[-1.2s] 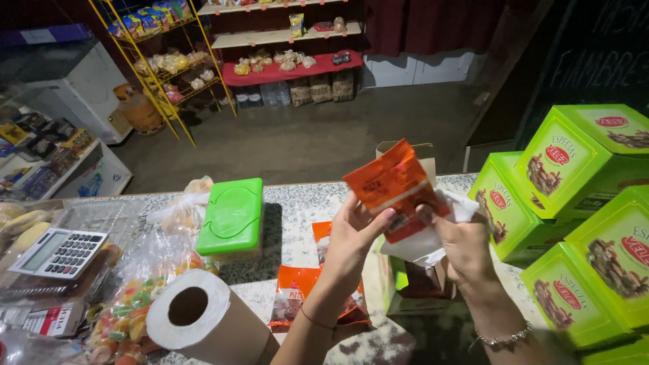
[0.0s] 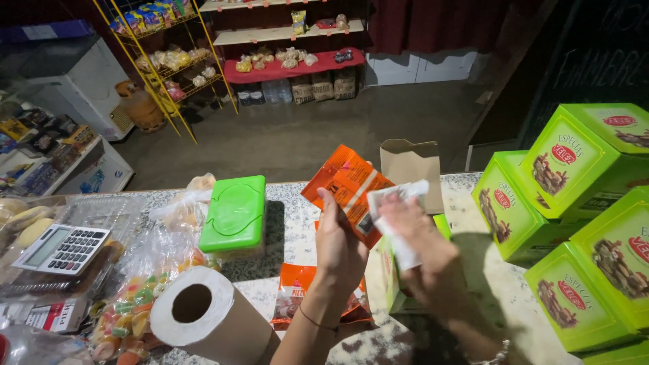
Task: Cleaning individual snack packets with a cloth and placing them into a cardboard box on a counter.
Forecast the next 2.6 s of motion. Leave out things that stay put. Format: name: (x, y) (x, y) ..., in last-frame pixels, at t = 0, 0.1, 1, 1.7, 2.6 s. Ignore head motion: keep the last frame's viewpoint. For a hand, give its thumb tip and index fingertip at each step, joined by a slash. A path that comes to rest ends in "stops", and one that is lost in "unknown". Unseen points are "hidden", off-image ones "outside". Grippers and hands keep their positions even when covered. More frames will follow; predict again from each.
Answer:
orange snack packet: (350, 193) (345, 188) (352, 192) (361, 191) (382, 182)
white cloth: (399, 218) (383, 229) (398, 222) (403, 212) (402, 210)
left hand: (323, 189)/(365, 180) (319, 188)/(366, 184) (322, 190)/(368, 174) (333, 192)/(388, 176) (341, 200)/(393, 191)
right hand: (403, 247)/(387, 215) (365, 249)/(366, 235) (400, 278)/(374, 221) (387, 245)/(386, 202) (381, 259)/(365, 214)

